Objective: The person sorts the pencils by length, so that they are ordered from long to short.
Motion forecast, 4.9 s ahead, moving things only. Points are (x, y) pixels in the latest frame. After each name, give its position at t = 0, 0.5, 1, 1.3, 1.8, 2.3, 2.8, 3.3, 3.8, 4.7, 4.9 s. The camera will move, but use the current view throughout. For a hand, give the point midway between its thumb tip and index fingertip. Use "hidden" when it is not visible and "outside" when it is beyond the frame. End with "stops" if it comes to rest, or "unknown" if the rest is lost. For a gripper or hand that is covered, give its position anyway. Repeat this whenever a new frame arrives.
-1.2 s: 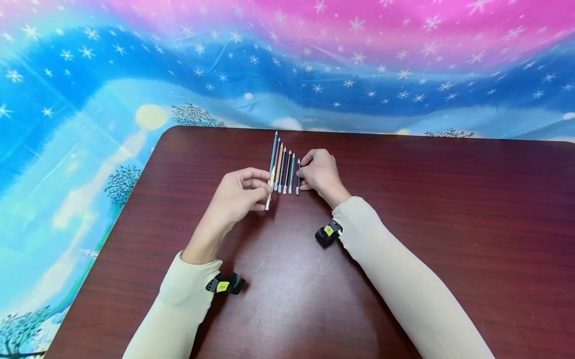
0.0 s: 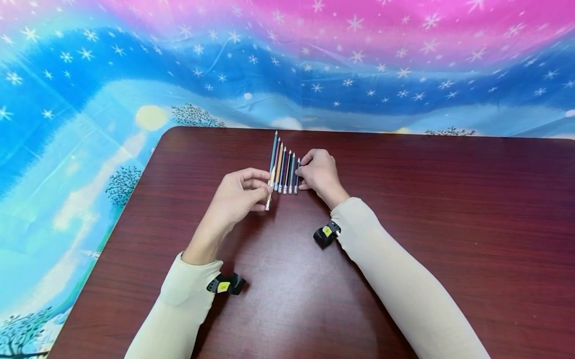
short yellow pencil: (270, 189) (271, 189) (271, 189) (271, 189) (271, 189) (271, 189) (271, 189) (277, 193) (288, 185) (304, 175) (307, 175)
left hand: (274, 184) (273, 184) (274, 185) (274, 185) (274, 185) (274, 185) (274, 185) (279, 189) (290, 181) (306, 171) (309, 172)
right hand: (301, 169) (300, 169) (300, 169) (300, 169) (300, 170) (300, 170) (300, 170) (300, 170) (310, 172) (335, 181) (339, 181)

